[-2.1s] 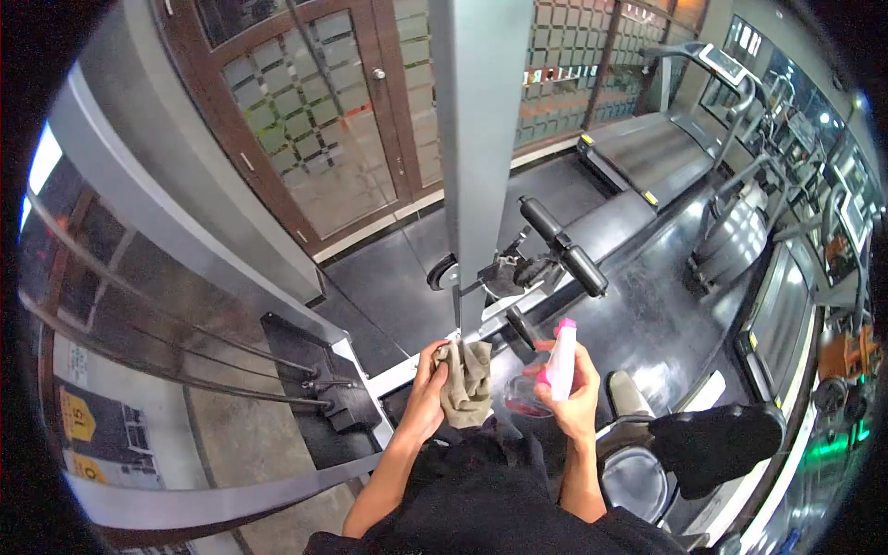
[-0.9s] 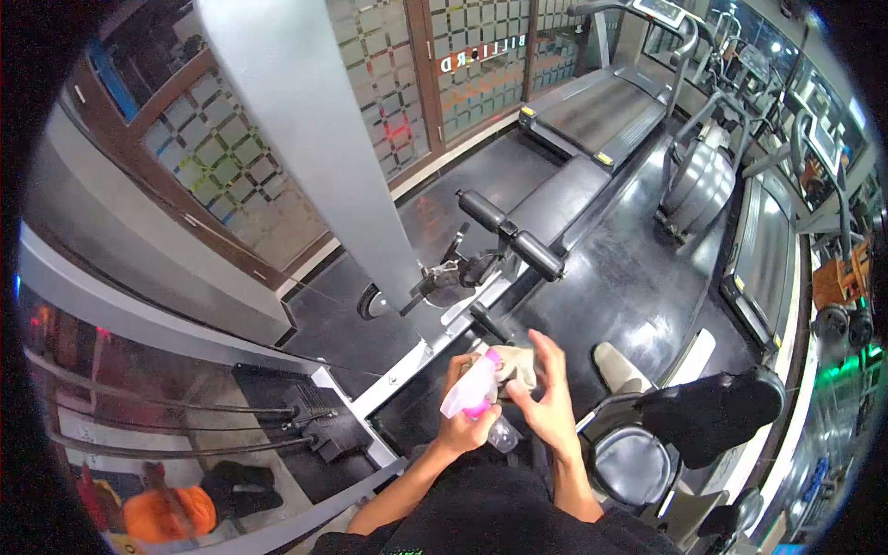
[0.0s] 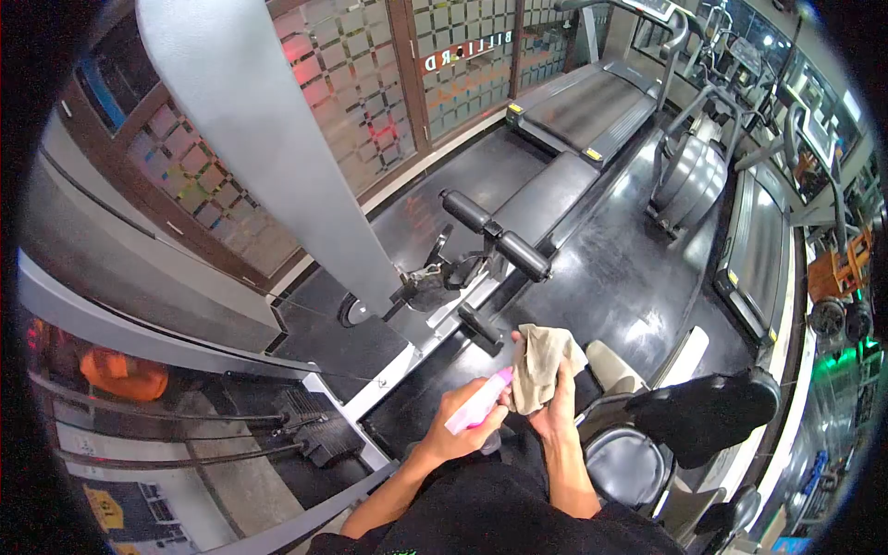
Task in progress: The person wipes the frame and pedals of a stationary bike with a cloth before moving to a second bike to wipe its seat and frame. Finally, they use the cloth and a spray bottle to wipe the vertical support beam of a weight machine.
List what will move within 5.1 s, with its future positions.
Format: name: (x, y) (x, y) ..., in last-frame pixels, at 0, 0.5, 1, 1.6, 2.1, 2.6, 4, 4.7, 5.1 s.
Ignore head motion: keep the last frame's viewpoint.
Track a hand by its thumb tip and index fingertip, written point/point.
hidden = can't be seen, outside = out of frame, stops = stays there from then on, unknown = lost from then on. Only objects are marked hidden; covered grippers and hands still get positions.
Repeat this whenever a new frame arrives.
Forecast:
beige cleaning cloth: (544, 364) (487, 360) (385, 381) (270, 492) outside (236, 554) (297, 535) (256, 551) (321, 532)
clear spray bottle with pink nozzle: (480, 412) (437, 418) (355, 461) outside outside outside outside outside outside
left hand: (501, 403)/(504, 393) (458, 417)/(457, 404) (368, 450)/(364, 442) outside outside outside outside outside outside
right hand: (559, 352)/(527, 338) (488, 364)/(475, 342) (390, 373)/(381, 347) (256, 478)/(252, 466) outside/(162, 551) outside (302, 545)/(291, 527) outside/(252, 548) (307, 530)/(304, 518)

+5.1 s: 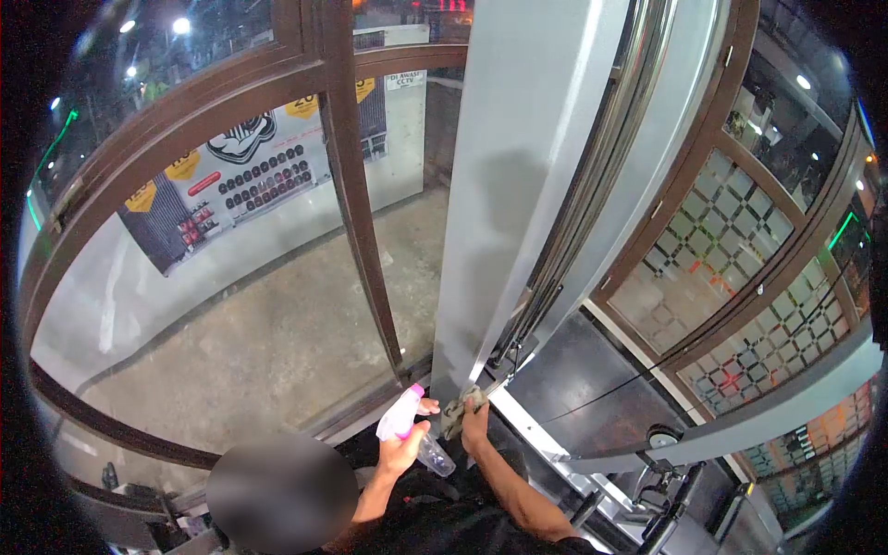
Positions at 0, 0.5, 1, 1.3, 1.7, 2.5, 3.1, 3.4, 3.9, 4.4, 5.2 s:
beige cleaning cloth: (462, 409) (497, 376) (447, 380) (429, 376) (450, 371) (470, 340) (428, 332) (446, 308) (449, 389) (445, 375) (441, 380)
clear spray bottle with pink nozzle: (415, 432) (442, 433) (441, 433) (461, 421) (513, 433) (503, 429) (507, 433) (508, 436) (513, 443) (518, 439) (501, 417)
left hand: (426, 426)/(428, 410) (452, 430)/(455, 401) (448, 421)/(449, 405) (488, 451)/(458, 384) (429, 399)/(437, 356) (490, 346)/(461, 340) (430, 332)/(415, 325) (452, 310)/(434, 299) (438, 373)/(430, 375) (445, 375)/(432, 371) (434, 375)/(425, 377)
right hand: (468, 397)/(475, 392) (500, 381)/(507, 358) (469, 439)/(478, 392) (463, 454)/(469, 396) (499, 450)/(519, 419) (492, 442)/(514, 412) (496, 445)/(517, 416) (499, 448)/(520, 420) (504, 454)/(523, 426) (509, 454)/(536, 420) (497, 431)/(508, 393)

